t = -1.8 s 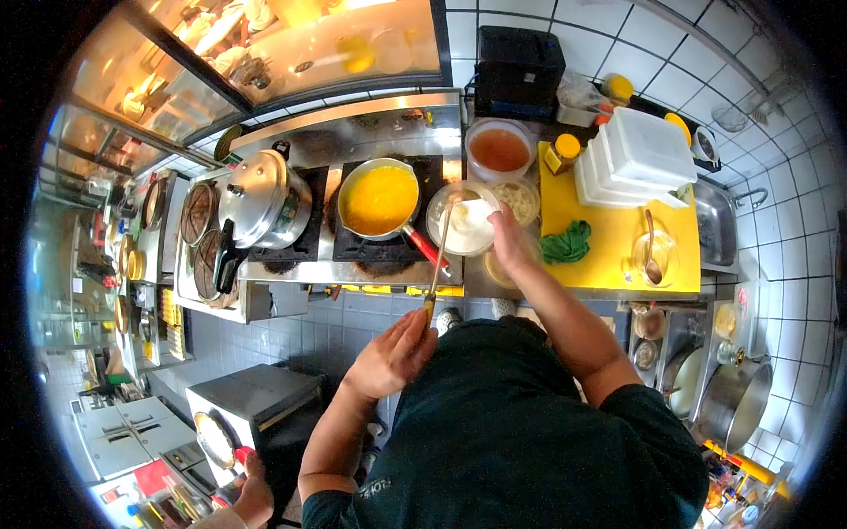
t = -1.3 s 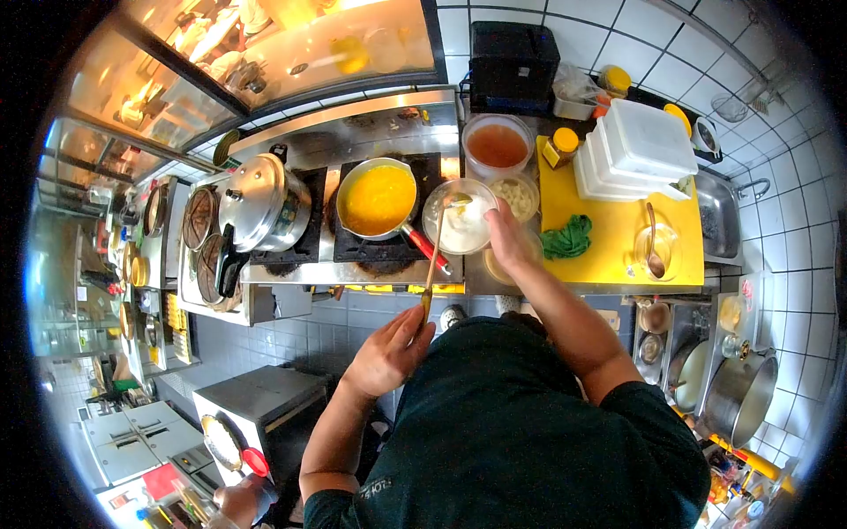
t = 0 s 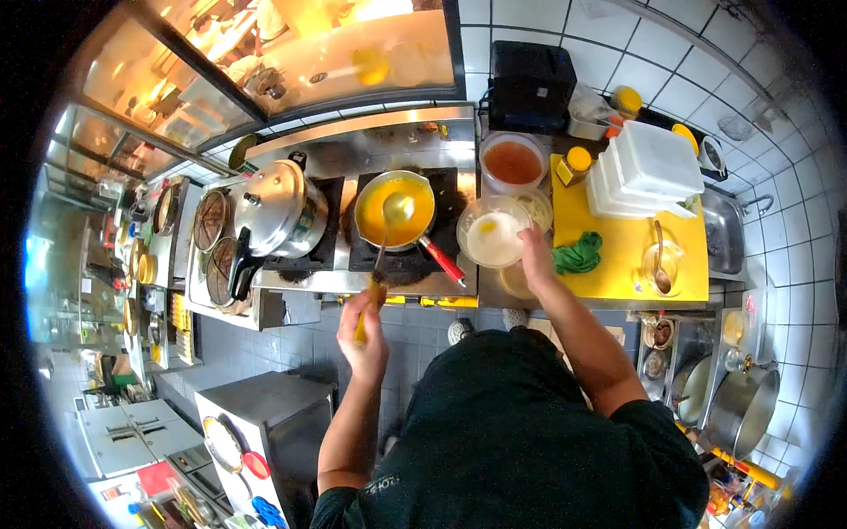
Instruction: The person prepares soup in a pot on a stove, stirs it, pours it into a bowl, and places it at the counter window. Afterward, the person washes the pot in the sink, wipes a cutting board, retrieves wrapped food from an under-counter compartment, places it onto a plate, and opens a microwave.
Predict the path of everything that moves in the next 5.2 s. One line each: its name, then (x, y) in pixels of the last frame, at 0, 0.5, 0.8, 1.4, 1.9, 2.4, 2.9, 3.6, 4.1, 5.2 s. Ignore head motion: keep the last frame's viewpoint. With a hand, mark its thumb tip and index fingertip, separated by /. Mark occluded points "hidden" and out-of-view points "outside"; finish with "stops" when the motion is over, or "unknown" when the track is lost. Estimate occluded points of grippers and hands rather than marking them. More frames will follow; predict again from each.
ladle with yellow handle: (380, 262) (395, 242) (394, 232) (407, 233) (419, 233) stops
clear tub of white powder: (494, 231) (638, 288) (715, 276) (696, 245) stops
seasoning jar with yellow label: (622, 110) (622, 110) (622, 110) (622, 110) (622, 110) (623, 111) (643, 88) (526, 231) (442, 281) (349, 229)
yellow jar lid: (627, 99) (627, 99) (627, 99) (627, 99) (627, 99) (625, 97) (653, 71) (536, 204) (475, 229) (571, 250)
left hand: (371, 307)/(373, 294) (402, 283)/(404, 277) (416, 270)/(419, 259) (442, 259)/(441, 246) (481, 273)/(457, 243) (486, 324)/(457, 302) (486, 321)/(458, 302) (549, 249)/(506, 217) (459, 295)/(423, 269) (344, 235)/(345, 215)
right hand: (522, 232)/(521, 222) (673, 302)/(662, 290) (724, 292)/(715, 286) (720, 238)/(731, 236) (668, 108)/(665, 89) (632, 109)/(626, 88) (657, 83)/(651, 63) (528, 220)/(552, 203) (480, 223)/(455, 217) (593, 233)/(560, 230)

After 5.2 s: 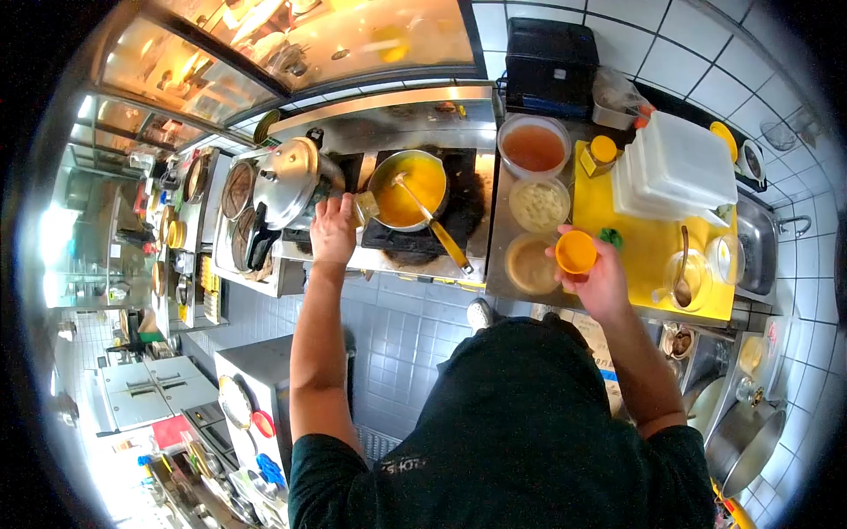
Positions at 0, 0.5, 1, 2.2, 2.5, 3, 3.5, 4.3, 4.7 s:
seasoning jar with yellow label: (355, 209) (356, 199) (347, 178) (340, 173) (305, 161) (369, 193) (377, 199) (474, 239) (615, 460)
yellow jar lid: (576, 251) (578, 257) (587, 260) (616, 272) (618, 267) (611, 269) (563, 293) (617, 352) (638, 464)
left hand: (346, 217)/(348, 197) (346, 207)/(354, 184) (335, 185)/(353, 156) (332, 192)/(332, 160) (306, 182)/(291, 141) (362, 209)/(358, 187) (368, 216)/(362, 192) (472, 269)/(469, 234) (622, 463)/(628, 449)
right hand: (598, 236)/(563, 229) (601, 241)/(566, 231) (609, 243)/(575, 235) (637, 254)/(603, 248) (639, 251)/(604, 242) (636, 254)/(600, 242) (593, 280)/(559, 264) (636, 355)/(625, 329) (636, 472)/(650, 449)

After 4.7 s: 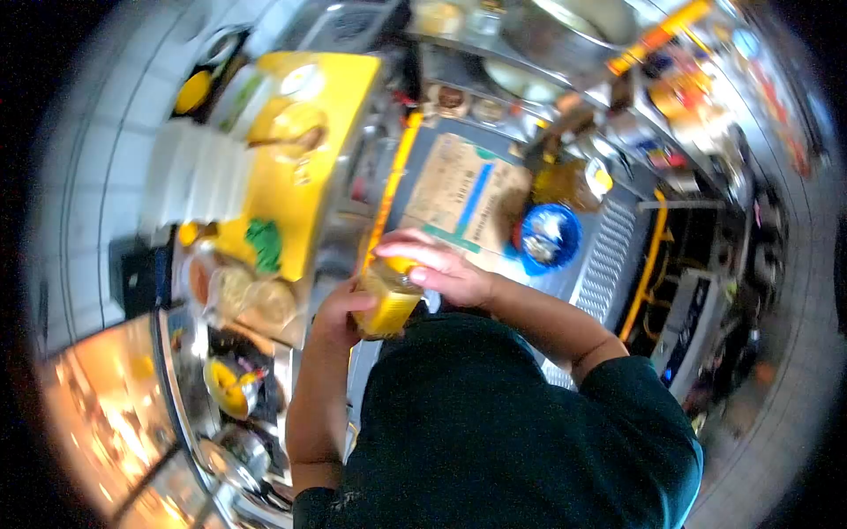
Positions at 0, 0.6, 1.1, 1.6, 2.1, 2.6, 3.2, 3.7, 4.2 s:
seasoning jar with yellow label: (386, 302) (568, 248) hidden hidden hidden hidden hidden hidden hidden
yellow jar lid: (401, 264) (582, 257) hidden hidden hidden hidden hidden hidden hidden
left hand: (382, 297)/(397, 266) (494, 274)/(467, 222) (372, 396)/(365, 402) (353, 427)/(351, 429) (321, 418)/(318, 420) (282, 497)/(282, 500) (275, 486)/(280, 490) stops
right hand: (409, 271)/(379, 247) (599, 251)/(578, 251) (457, 280)/(467, 291) (418, 282)/(420, 277) (422, 315)/(420, 305) (384, 319)/(388, 305) (389, 308)/(394, 293) (418, 293)/(422, 289) (428, 300)/(431, 290)

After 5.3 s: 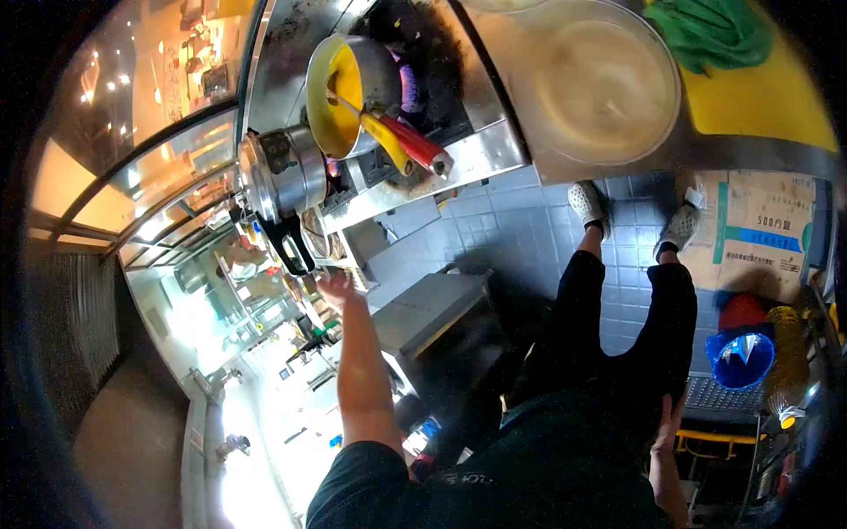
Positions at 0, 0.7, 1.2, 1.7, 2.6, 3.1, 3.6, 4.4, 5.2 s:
saucepan with red handle: (352, 95) (352, 95) (352, 95) (352, 95) (352, 95) (352, 95) (352, 95) (314, 115) (312, 116)
ladle with yellow handle: (368, 122) (368, 122) (368, 122) (368, 122) (368, 122) (368, 122) (368, 122) (263, 207) (277, 204)
left hand: (321, 273)/(329, 269) (381, 212)/(384, 202) (382, 210)/(387, 202) (393, 215)/(401, 211) (470, 186)/(488, 178) (478, 182)/(487, 172) (441, 230)/(420, 209) (247, 256)/(245, 257) (238, 229)/(245, 223)
right hand: (676, 396)/(682, 383) (695, 421)/(697, 387) (680, 390)/(686, 383) (670, 387)/(684, 381) (708, 405)/(726, 386) (699, 403)/(731, 353) (354, 155)/(384, 122) (363, 174)/(379, 173) (364, 189)/(375, 183)

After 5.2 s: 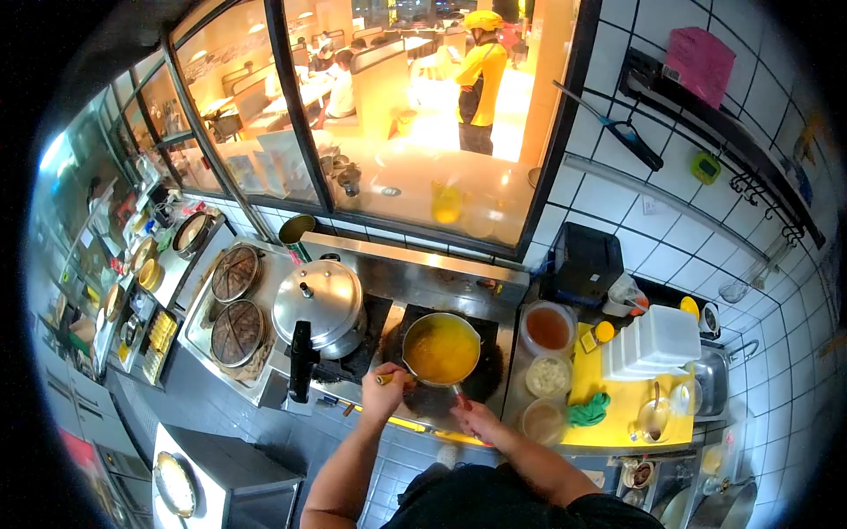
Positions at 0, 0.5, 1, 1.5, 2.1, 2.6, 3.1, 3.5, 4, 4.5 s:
saucepan with red handle: (441, 349) (473, 356) (580, 423) (639, 489) (664, 501) (685, 490) (702, 495) (696, 510) stops
ladle with yellow handle: (408, 374) (441, 371) (550, 414) (604, 489) (640, 497) (656, 493) (669, 501) (741, 504) (727, 520) (744, 497)
left hand: (401, 369)/(408, 372) (434, 370)/(442, 369) (557, 420)/(563, 423) (631, 491)/(630, 492) (665, 496)/(663, 498) (646, 514)/(655, 513) (658, 513)/(667, 517) (742, 514)/(749, 513) (727, 523)/(727, 526) (759, 493)/(755, 493)
right hand: (453, 410)/(458, 411) (477, 434)/(482, 430) (557, 497)/(558, 498) outside outside (644, 527)/outside (668, 528)/outside outside outside outside

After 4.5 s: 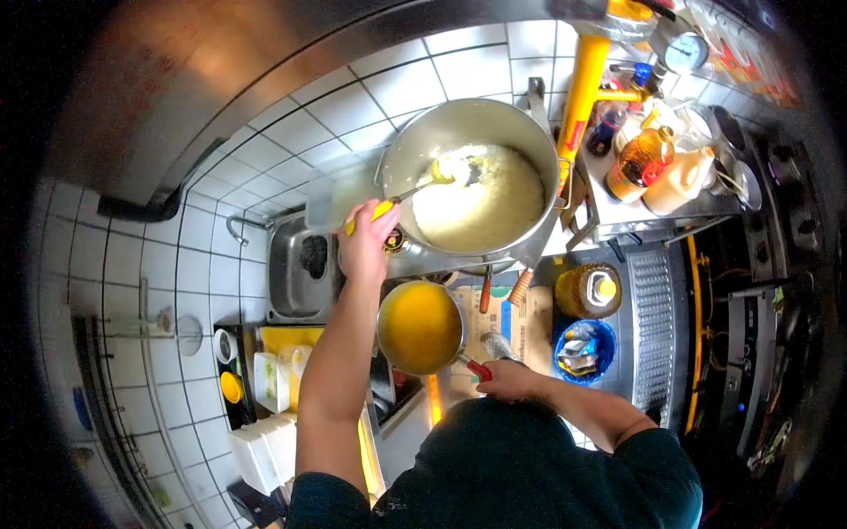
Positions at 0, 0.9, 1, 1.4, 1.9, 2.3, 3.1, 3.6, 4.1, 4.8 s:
saucepan with red handle: (421, 328) (336, 381) (335, 385) (334, 397) (329, 405) (321, 410) (295, 408) (288, 411) (287, 417) (283, 425)
ladle with yellow handle: (402, 197) (334, 444) (336, 455) (322, 453) (303, 451) (317, 463) (321, 458) (306, 455) (318, 448) (318, 448)
left hand: (371, 206)/(377, 203) (360, 478)/(352, 467) (355, 481)/(347, 470) (312, 470)/(315, 463) (297, 471)/(302, 466) (299, 478)/(303, 473) (353, 477)/(338, 472) (342, 472)/(325, 467) (353, 468)/(339, 460) (356, 473)/(339, 466)
right hand: (477, 389)/(486, 384) (401, 427)/(408, 423) (399, 430)/(405, 426) (399, 441)/(404, 434) (397, 445)/(404, 439) (387, 448)/(396, 442) (355, 433)/(359, 423) (346, 431)/(345, 422) (345, 436)/(345, 429) (343, 449)/(344, 444)

